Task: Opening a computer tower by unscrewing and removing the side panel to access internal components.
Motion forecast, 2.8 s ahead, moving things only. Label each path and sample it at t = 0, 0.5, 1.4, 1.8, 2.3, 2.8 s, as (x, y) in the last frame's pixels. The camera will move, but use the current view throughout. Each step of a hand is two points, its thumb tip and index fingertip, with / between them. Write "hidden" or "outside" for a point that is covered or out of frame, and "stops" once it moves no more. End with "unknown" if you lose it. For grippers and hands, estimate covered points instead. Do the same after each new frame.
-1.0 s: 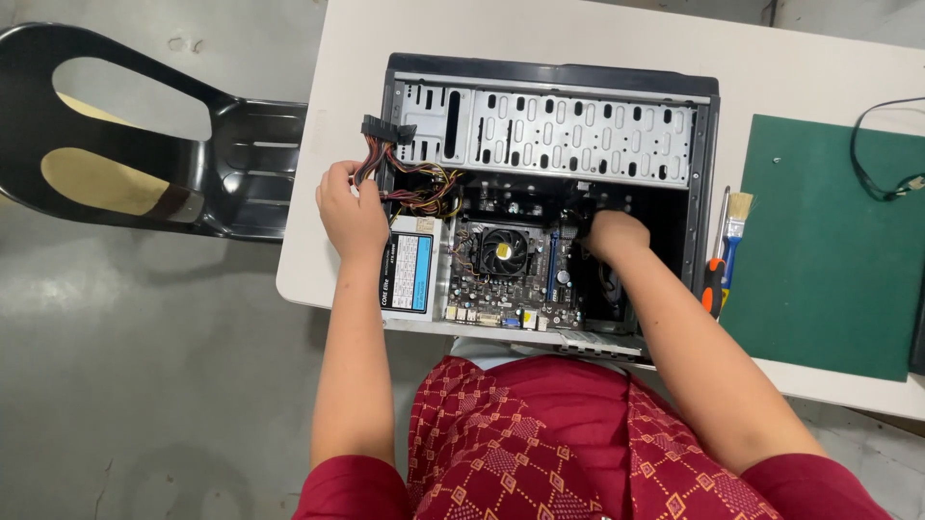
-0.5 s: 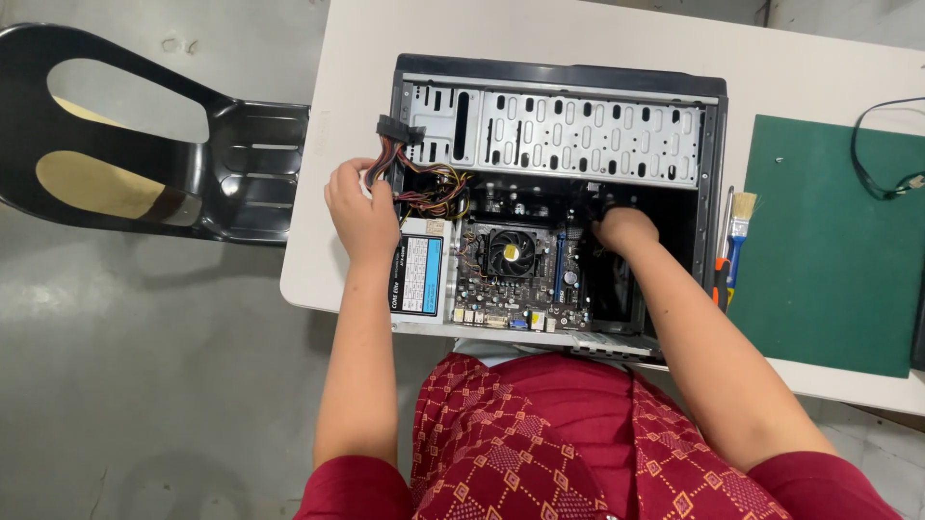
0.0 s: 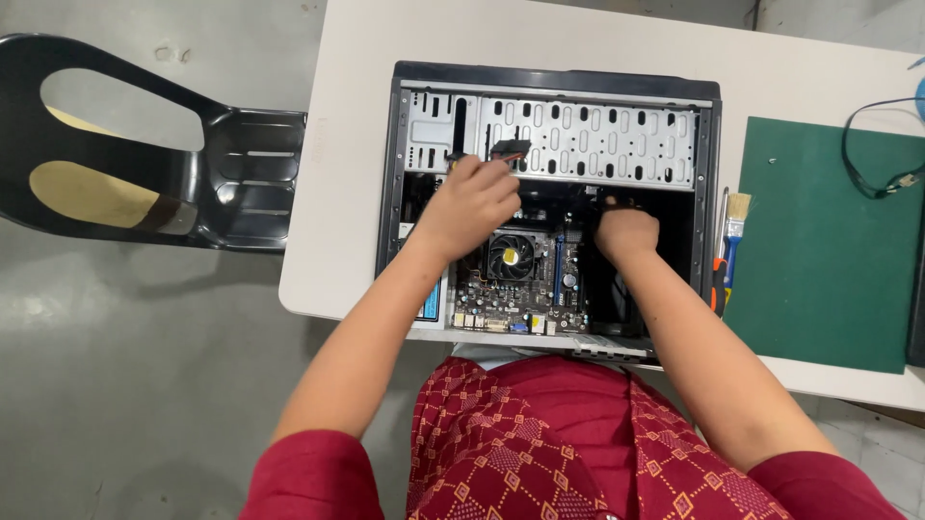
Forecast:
power supply cable bundle with connectors: (484, 166) (452, 153) (464, 167) (462, 166) (457, 165) (472, 156)
bundle of thin black case wires: (596, 231) (595, 230) (594, 221) (606, 234) (610, 247) (610, 247)
left hand: (514, 189)/(509, 203) (466, 195)/(469, 196) (530, 230)/(531, 228) (519, 231)/(509, 234) (517, 211)/(505, 221) (503, 243)/(486, 264)
right hand: (611, 227)/(613, 207) (609, 229)/(608, 220) (595, 229)/(612, 210) (612, 245)/(619, 217) (676, 248)/(708, 226) (689, 251)/(706, 250)

